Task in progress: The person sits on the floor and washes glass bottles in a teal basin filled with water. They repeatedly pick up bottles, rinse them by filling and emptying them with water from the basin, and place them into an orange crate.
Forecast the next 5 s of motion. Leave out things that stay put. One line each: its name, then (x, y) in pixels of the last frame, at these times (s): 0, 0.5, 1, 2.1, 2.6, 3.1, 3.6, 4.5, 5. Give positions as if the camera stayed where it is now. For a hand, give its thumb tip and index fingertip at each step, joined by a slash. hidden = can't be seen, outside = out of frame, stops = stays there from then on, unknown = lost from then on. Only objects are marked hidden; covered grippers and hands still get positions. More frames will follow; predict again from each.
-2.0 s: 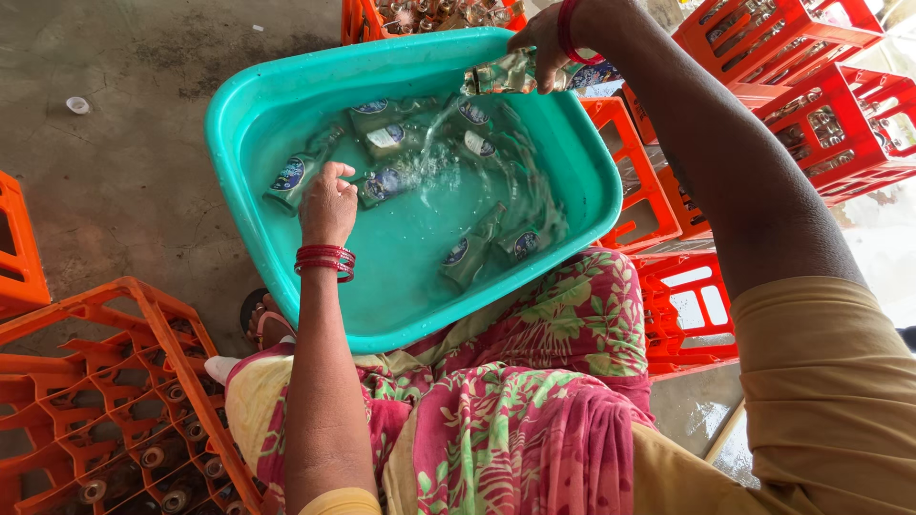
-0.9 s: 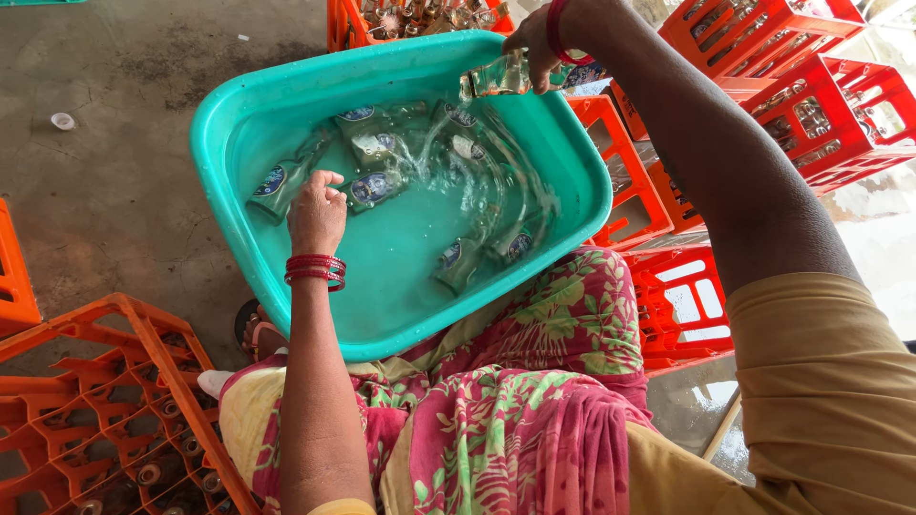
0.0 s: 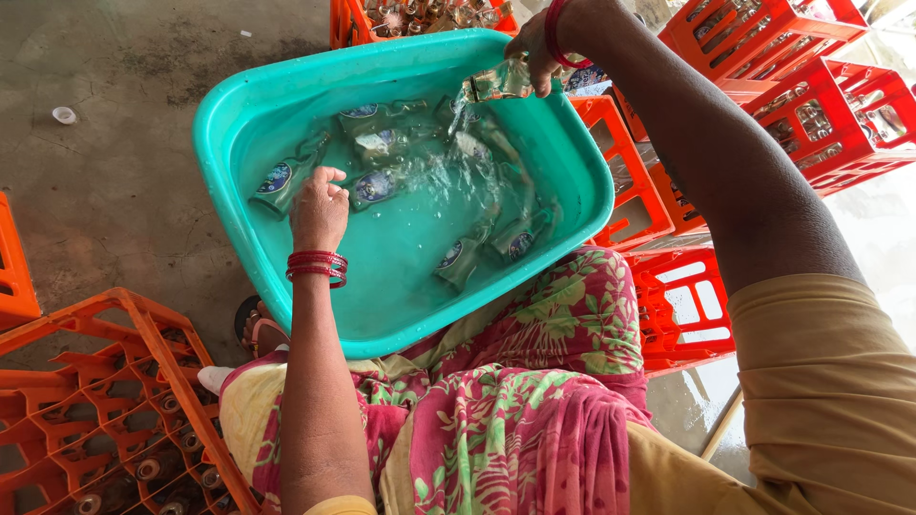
clear glass bottle with blue label: (532, 80) (532, 79) (535, 68) (426, 203) (413, 221) (460, 205) (457, 190) (461, 189) (387, 201)
left hand: (341, 192)/(338, 177) (343, 191)/(338, 175) (343, 188)/(338, 174) (335, 209)/(330, 195) (322, 202)/(321, 186) (337, 205)/(326, 189) (338, 204)/(327, 188) (342, 206)/(330, 190) (296, 172)/(290, 153)
right hand: (546, 96)/(512, 49) (549, 95)/(515, 49) (545, 86)/(515, 34) (435, 216)/(400, 196) (417, 236)/(392, 219) (453, 202)/(433, 197) (452, 196)/(441, 186) (457, 193)/(443, 180) (378, 215)/(357, 175)

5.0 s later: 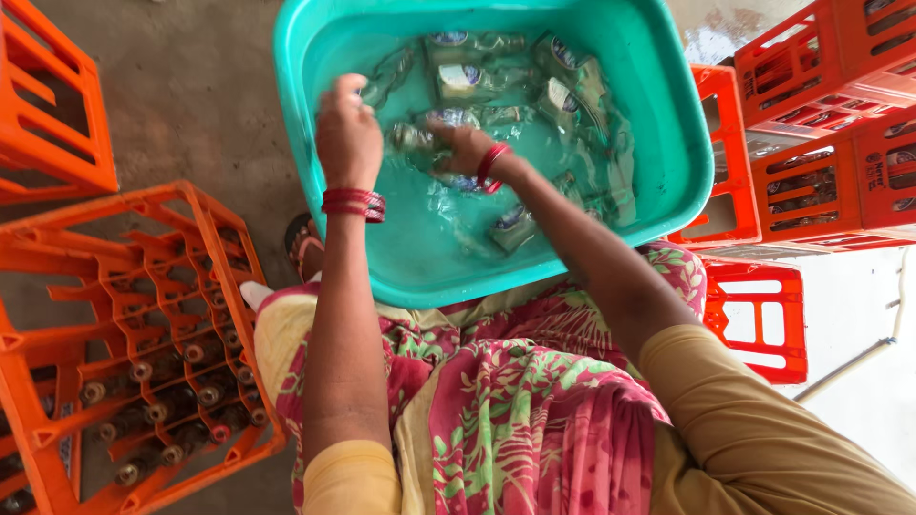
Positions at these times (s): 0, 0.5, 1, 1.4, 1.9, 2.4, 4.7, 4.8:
clear glass bottle with blue label: (447, 156) (512, 52) (560, 111) (592, 114) (602, 109) (619, 95) (120, 302) (163, 313)
left hand: (361, 109)/(358, 87) (353, 116)/(351, 99) (355, 118)/(356, 99) (360, 118)/(358, 100) (364, 117)/(362, 99) (366, 117)/(364, 99) (99, 300)/(77, 290) (135, 311)/(130, 299)
right hand: (435, 169)/(422, 121) (509, 62)/(513, 20) (536, 130)/(521, 75) (583, 137)/(552, 95) (598, 132)/(563, 90) (616, 122)/(578, 79) (523, 172)/(482, 129) (575, 188)/(552, 148)

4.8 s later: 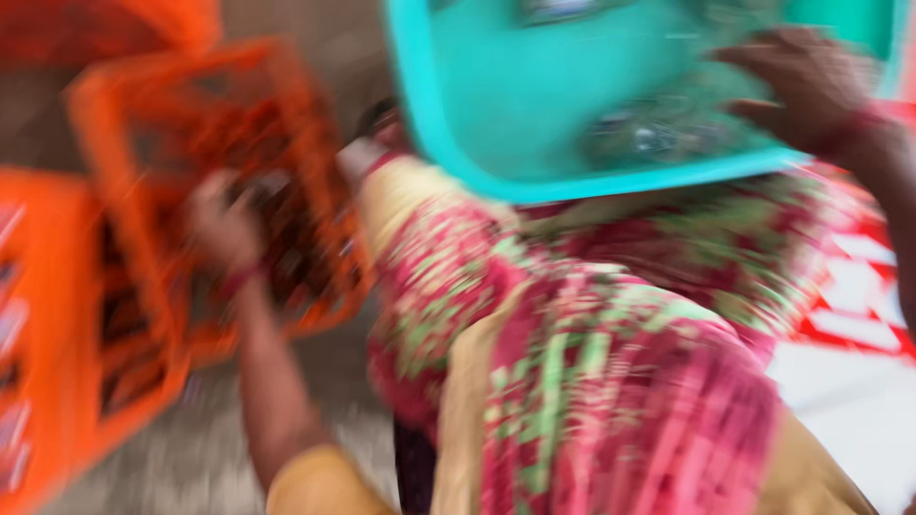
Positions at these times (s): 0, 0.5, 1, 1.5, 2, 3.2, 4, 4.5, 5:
clear glass bottle with blue label: (255, 200) (280, 220) (278, 190) stops
clear glass bottle with blue label: (575, 6) (575, 6) (569, 15) (471, 19) (475, 33) (501, 62) (506, 41) (503, 53) outside
left hand: (233, 195)/(229, 183) (279, 219)/(274, 205) (470, 48)/(474, 4) outside outside outside outside outside outside
right hand: (728, 109)/(713, 53) (635, 17)/outside (596, 1)/outside (474, 57)/(488, 5) (470, 60)/(496, 24) (514, 11)/(505, 25) (479, 78)/(521, 22) (520, 103)/(512, 49) outside

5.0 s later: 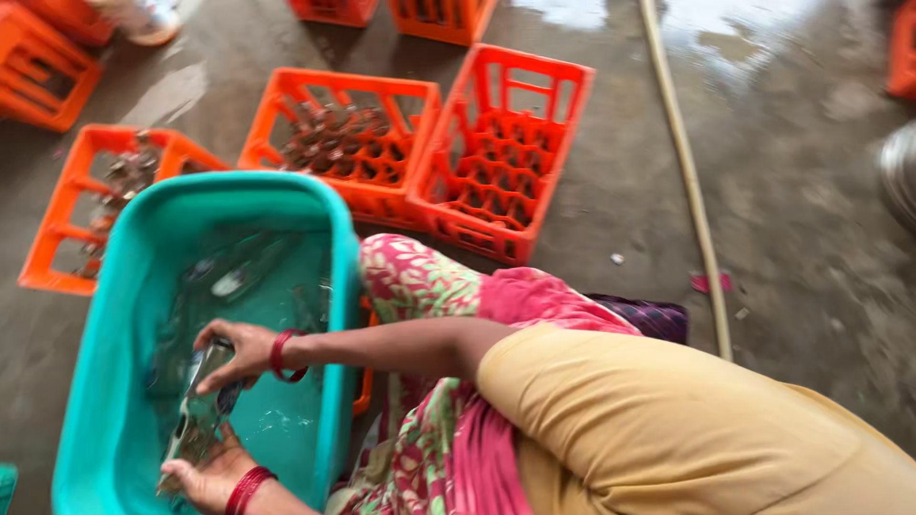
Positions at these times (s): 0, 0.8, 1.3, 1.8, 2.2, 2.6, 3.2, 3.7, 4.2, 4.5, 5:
clear glass bottle with blue label: (203, 408) (201, 302) (199, 300) (197, 315) (225, 399) (216, 412) (248, 373) (246, 365) (236, 411) (195, 473) (172, 434)
left hand: (166, 472)/(167, 448) (294, 422)/(290, 412) (299, 422)/(296, 414) (278, 402)/(250, 403) (157, 425)/(145, 426) (160, 457)/(163, 447) (299, 433)/(294, 423) (299, 435)/(298, 426) (189, 461)/(169, 449) (139, 493)/(148, 489) outside
right hand: (209, 393)/(200, 349) (203, 300)/(180, 257) (202, 278)/(182, 236) (212, 273)/(213, 243) (254, 357)/(252, 353) (254, 385)/(242, 365) (264, 325)/(270, 324) (259, 312)/(270, 312) (261, 345)/(266, 371) (253, 462)/(186, 443) (219, 416)/(143, 427)

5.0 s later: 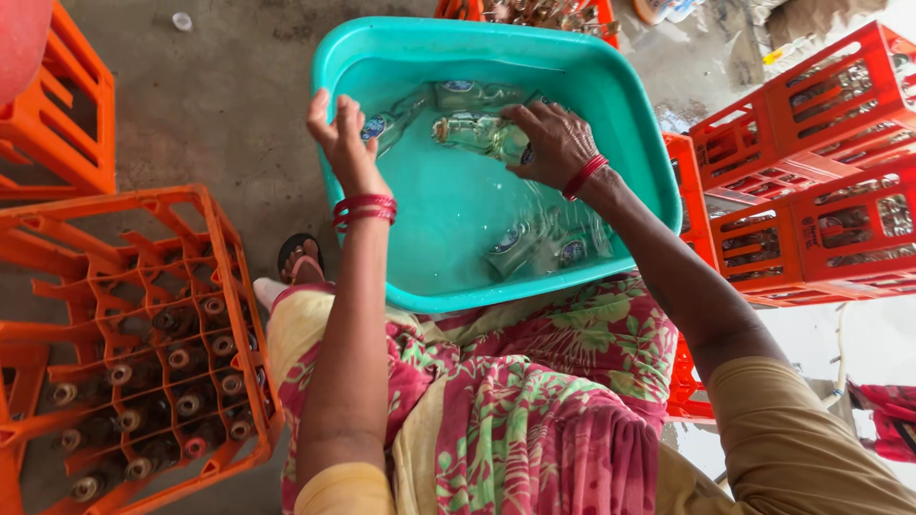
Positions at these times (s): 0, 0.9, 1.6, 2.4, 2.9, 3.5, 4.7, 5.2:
clear glass bottle with blue label: (494, 137) (559, 114) (554, 116) (568, 158) (597, 175) (607, 176) (615, 172) (620, 166)
left hand: (343, 102)/(325, 93) (352, 108)/(342, 102) (514, 195)/(498, 124) (450, 172)/(429, 131) (458, 180)/(442, 138) stops
right hand: (511, 169)/(506, 115) (581, 138)/(575, 85) (543, 147)/(550, 95) (544, 156)/(542, 125) (573, 179)/(560, 139) (581, 186)/(564, 147) (593, 184)/(574, 141) (595, 181)/(576, 139)

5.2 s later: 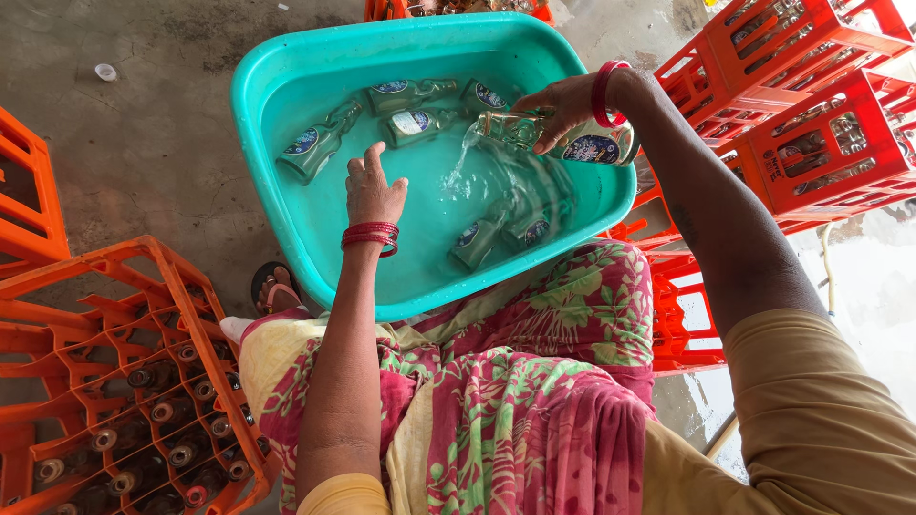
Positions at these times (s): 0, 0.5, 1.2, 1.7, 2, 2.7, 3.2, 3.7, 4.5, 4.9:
clear glass bottle with blue label: (558, 137) (559, 133) (511, 129) (418, 183) (416, 193) (413, 186) (413, 178) (415, 179) (416, 186) (416, 190)
left hand: (403, 182)/(379, 144) (406, 182)/(383, 145) (396, 187)/(371, 149) (388, 233)/(372, 224) (393, 223)/(383, 222) (317, 138)/(295, 102) (321, 141)/(300, 106) stops
right hand: (535, 158)/(511, 116) (537, 155)/(506, 116) (512, 156)/(471, 119) (410, 200)/(385, 172) (414, 202)/(403, 188) (403, 200)/(392, 175) (408, 197)/(391, 167) (407, 197)/(391, 167) (409, 205)/(392, 178) (407, 210)/(391, 185)

